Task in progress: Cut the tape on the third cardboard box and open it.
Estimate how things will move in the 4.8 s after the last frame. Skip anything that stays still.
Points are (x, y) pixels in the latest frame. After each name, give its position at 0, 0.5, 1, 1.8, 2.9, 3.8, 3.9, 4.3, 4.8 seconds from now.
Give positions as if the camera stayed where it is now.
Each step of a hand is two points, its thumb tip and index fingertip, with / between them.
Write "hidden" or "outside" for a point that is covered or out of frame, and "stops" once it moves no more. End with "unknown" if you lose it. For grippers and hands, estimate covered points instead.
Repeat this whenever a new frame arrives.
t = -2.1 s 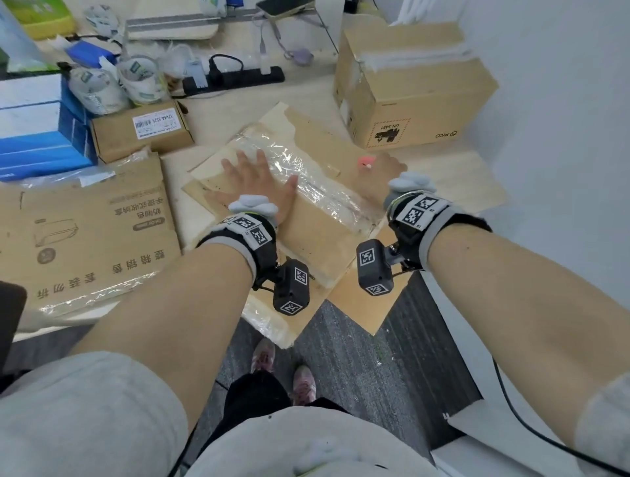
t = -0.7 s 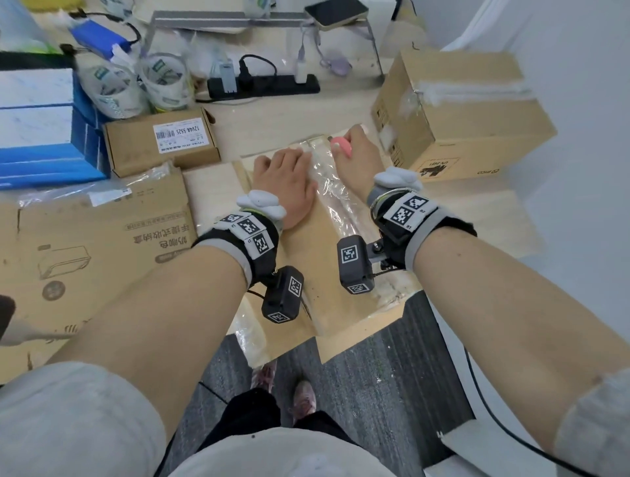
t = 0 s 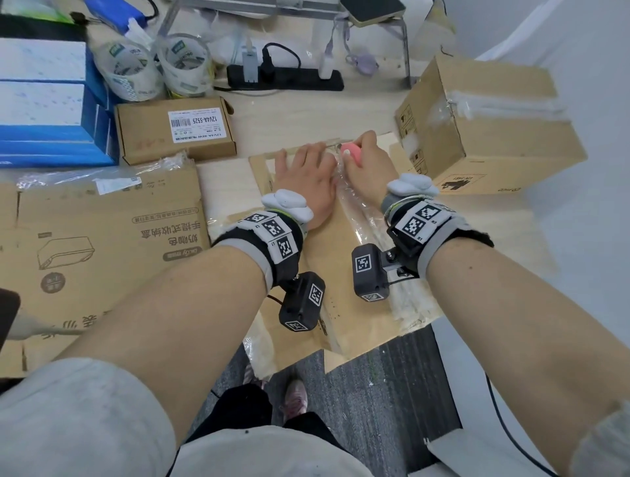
small pink box cutter: (352, 151) (347, 147) (343, 145) (343, 148) (345, 160) (350, 170) (350, 172) (351, 178) (352, 155)
left hand: (333, 177)/(325, 168) (333, 165)/(325, 150) (326, 158)/(322, 146) (324, 162)/(321, 144) (337, 187)/(330, 156) (336, 185)/(327, 155) (337, 185)/(327, 155) (336, 187)/(328, 157) (344, 194)/(337, 166)
right hand: (347, 149)/(354, 148) (343, 145)/(351, 145) (340, 144)/(347, 144) (340, 149)/(349, 149) (344, 162)/(354, 155) (350, 175)/(357, 163) (350, 176)/(358, 164) (355, 182)/(361, 176) (349, 156)/(357, 154)

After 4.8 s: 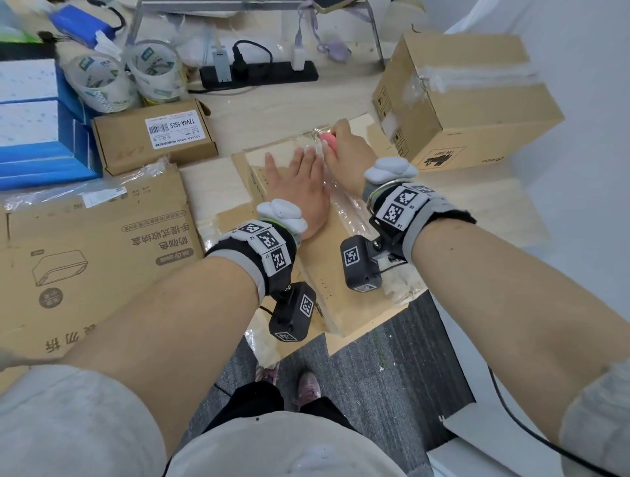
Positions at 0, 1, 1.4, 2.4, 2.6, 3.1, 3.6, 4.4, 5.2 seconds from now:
small pink box cutter: (328, 140) (323, 145) (325, 150) (341, 146) (330, 139) (321, 138) (323, 140) (329, 149) (335, 160)
right hand: (325, 141)/(333, 139) (326, 148)/(329, 141) (328, 155)/(333, 147) (336, 145)/(347, 146) (327, 141)/(335, 140) (320, 141)/(322, 133) (322, 145)/(325, 137) (328, 149)/(332, 142) (334, 158)/(340, 151)

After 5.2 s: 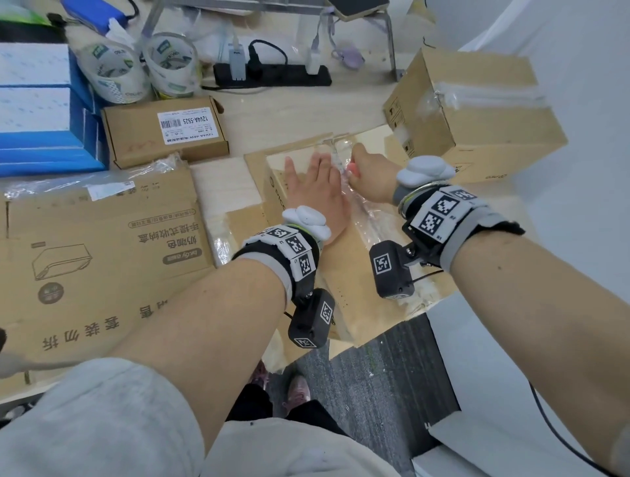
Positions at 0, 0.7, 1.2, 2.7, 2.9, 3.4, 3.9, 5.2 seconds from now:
small pink box cutter: (352, 169) (345, 144) (351, 163) (362, 191) (364, 194) (375, 177) (353, 174) (367, 191)
left hand: (342, 191)/(331, 167) (344, 190)/(333, 160) (343, 190)/(332, 163) (349, 206)/(340, 175) (347, 205)/(340, 174) (350, 207)/(341, 173) (348, 206)/(342, 173) (358, 222)/(351, 188)
right hand: (353, 167)/(358, 161) (340, 145)/(346, 142) (348, 164)/(355, 159) (357, 193)/(363, 188) (360, 197)/(367, 193) (365, 175)/(374, 174) (350, 175)/(358, 169) (362, 192)/(366, 181)

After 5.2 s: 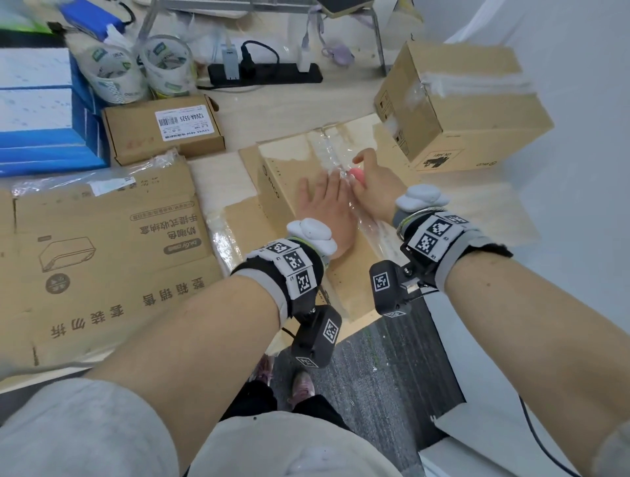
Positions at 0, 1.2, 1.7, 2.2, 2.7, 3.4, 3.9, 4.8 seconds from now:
cardboard box with clear tape and torn patches: (344, 200) (344, 200) (346, 200) (349, 200) (354, 203) (356, 202) (363, 207) (364, 215)
small pink box cutter: (357, 175) (362, 189) (363, 195) (368, 205) (375, 212) (383, 226) (390, 230) (395, 240)
left hand: (350, 205)/(342, 174) (356, 217)/(343, 186) (368, 228)/(353, 195) (364, 230)/(348, 198) (376, 243)/(358, 210) (376, 243)/(356, 210) (389, 263)/(371, 227) (387, 261)/(369, 228)
right hand: (352, 176)/(356, 166) (359, 193)/(364, 186) (360, 197)/(365, 191) (367, 208)/(371, 203) (371, 215)/(376, 209) (383, 231)/(386, 223) (385, 231)/(392, 225) (396, 247)/(398, 229)

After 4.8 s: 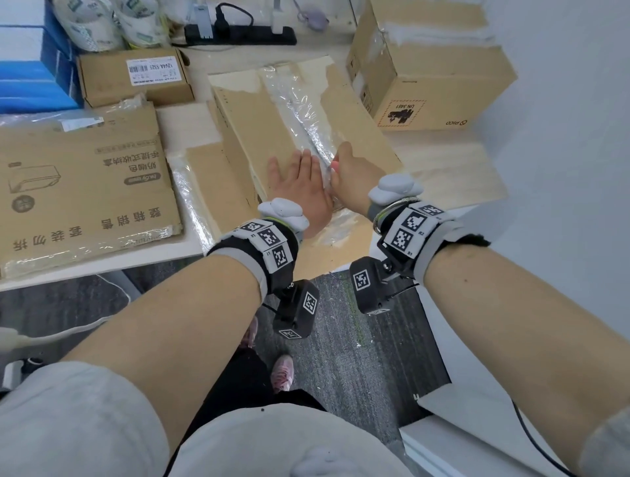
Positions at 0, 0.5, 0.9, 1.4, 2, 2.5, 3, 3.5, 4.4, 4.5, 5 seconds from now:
small pink box cutter: (335, 165) (338, 175) (341, 176) (348, 181) (357, 197) (369, 195) (347, 178) (347, 183) (372, 181) (372, 163) (313, 91)
left hand: (325, 183)/(312, 155) (327, 184)/(312, 156) (338, 201)/(322, 169) (345, 212)/(321, 168) (344, 212)/(321, 167) (344, 210)/(321, 165) (342, 210)/(324, 165) (343, 209)/(332, 168) (346, 207)/(328, 162) (348, 200)/(327, 166) (272, 126)/(274, 116)
right hand: (335, 171)/(339, 156) (339, 180)/(346, 163) (337, 178)/(343, 168) (345, 183)/(353, 176) (356, 199)/(361, 195) (362, 195)/(369, 192) (343, 178)/(350, 174) (346, 182)/(351, 177) (365, 181)/(372, 182) (363, 162)/(370, 162) (307, 90)/(312, 90)

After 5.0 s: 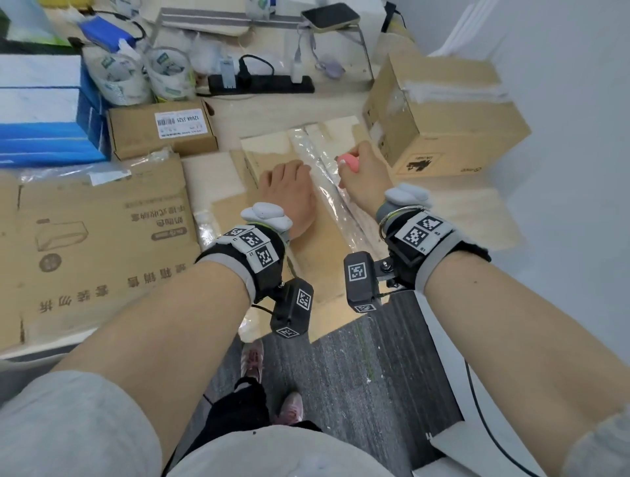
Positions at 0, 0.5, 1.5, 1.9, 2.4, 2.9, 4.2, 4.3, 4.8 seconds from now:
small pink box cutter: (348, 160) (311, 130) (312, 139) (313, 143) (319, 154) (323, 157) (326, 171) (326, 172) (328, 176)
left hand: (305, 191)/(305, 179) (307, 159)/(303, 134) (302, 159)/(298, 141) (302, 160)/(301, 138) (307, 166)/(303, 145) (313, 178)/(311, 153) (316, 186)/(311, 161) (316, 186)/(311, 160) (318, 195)/(315, 173)
right hand: (342, 160)/(345, 158) (304, 128)/(311, 128) (306, 139)/(313, 137) (309, 142)/(317, 142) (316, 157)/(323, 153) (318, 155)/(327, 156) (324, 172)/(333, 166) (327, 175)/(334, 169) (326, 176)/(335, 173)

